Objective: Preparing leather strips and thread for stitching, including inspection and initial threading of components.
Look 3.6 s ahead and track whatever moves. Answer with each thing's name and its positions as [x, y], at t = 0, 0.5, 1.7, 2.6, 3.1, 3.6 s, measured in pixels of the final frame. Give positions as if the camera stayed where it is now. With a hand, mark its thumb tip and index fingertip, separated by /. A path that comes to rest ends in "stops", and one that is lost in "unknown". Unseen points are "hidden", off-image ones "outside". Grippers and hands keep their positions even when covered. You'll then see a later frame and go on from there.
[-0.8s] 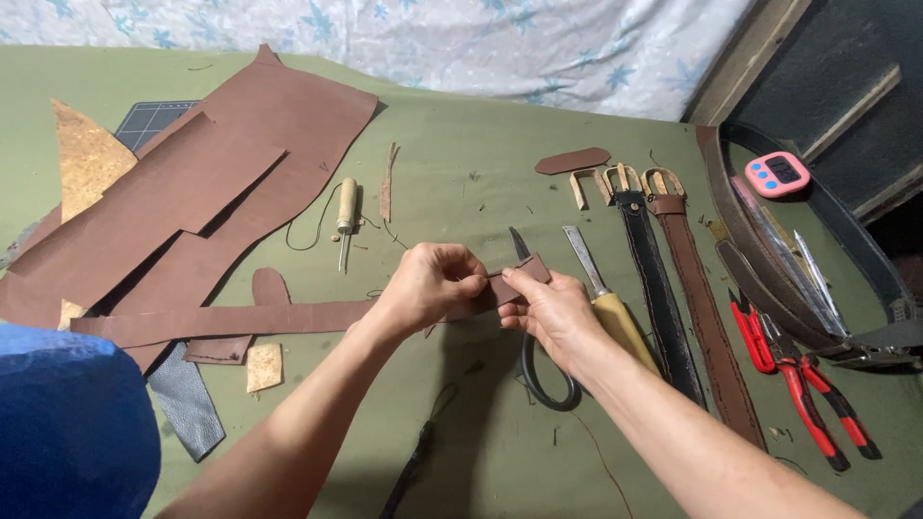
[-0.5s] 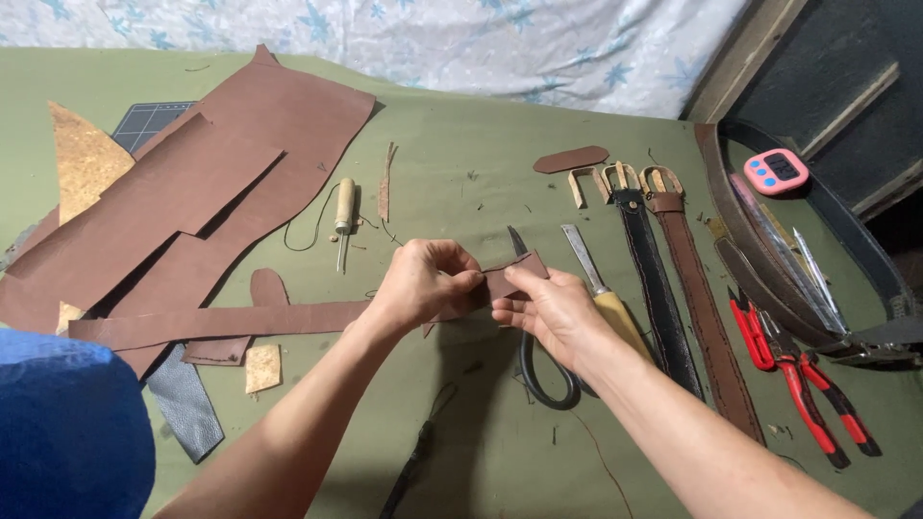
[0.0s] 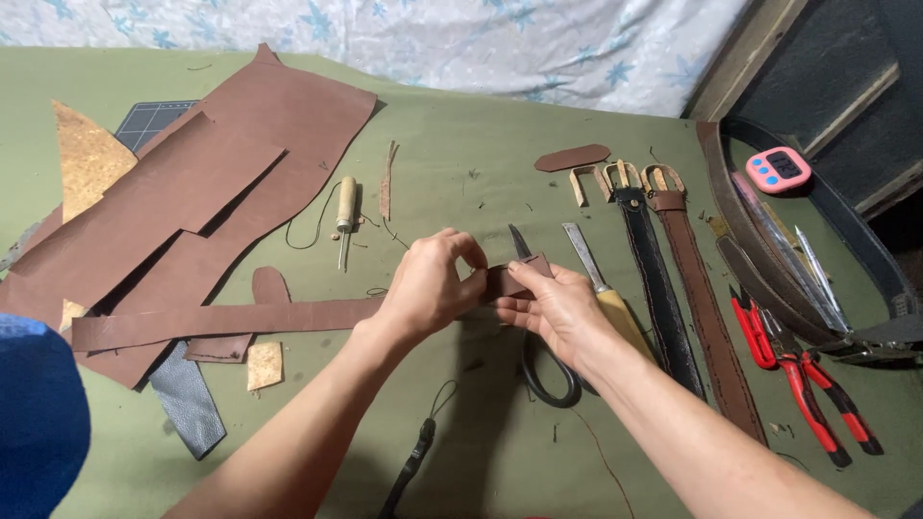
long brown leather strip: [323, 316] [320, 315] [319, 314] [326, 310] [342, 313] [341, 317]
dark stitching thread with needle: [477, 270] [467, 272] [371, 345] stops
left hand: [481, 277]/[480, 273] [452, 280]/[452, 279] [455, 277]/[458, 260] [474, 289]/[459, 258] [339, 315]/[338, 305] [330, 335]/[328, 308]

